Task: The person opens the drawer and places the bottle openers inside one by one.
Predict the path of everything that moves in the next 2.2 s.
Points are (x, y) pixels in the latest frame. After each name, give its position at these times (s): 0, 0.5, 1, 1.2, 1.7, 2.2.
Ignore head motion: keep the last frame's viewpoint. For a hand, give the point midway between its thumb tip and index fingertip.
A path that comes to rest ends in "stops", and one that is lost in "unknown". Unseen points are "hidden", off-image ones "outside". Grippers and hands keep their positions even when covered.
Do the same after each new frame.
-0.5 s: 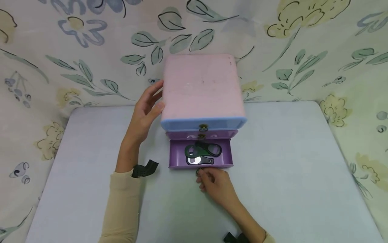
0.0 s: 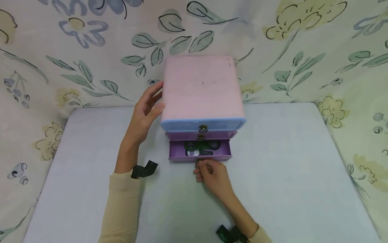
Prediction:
purple plastic drawer with ring pull: (200, 155) (200, 148) (199, 145) stops
right hand: (197, 167) (197, 158) (196, 152) (196, 151) (196, 150) (200, 154)

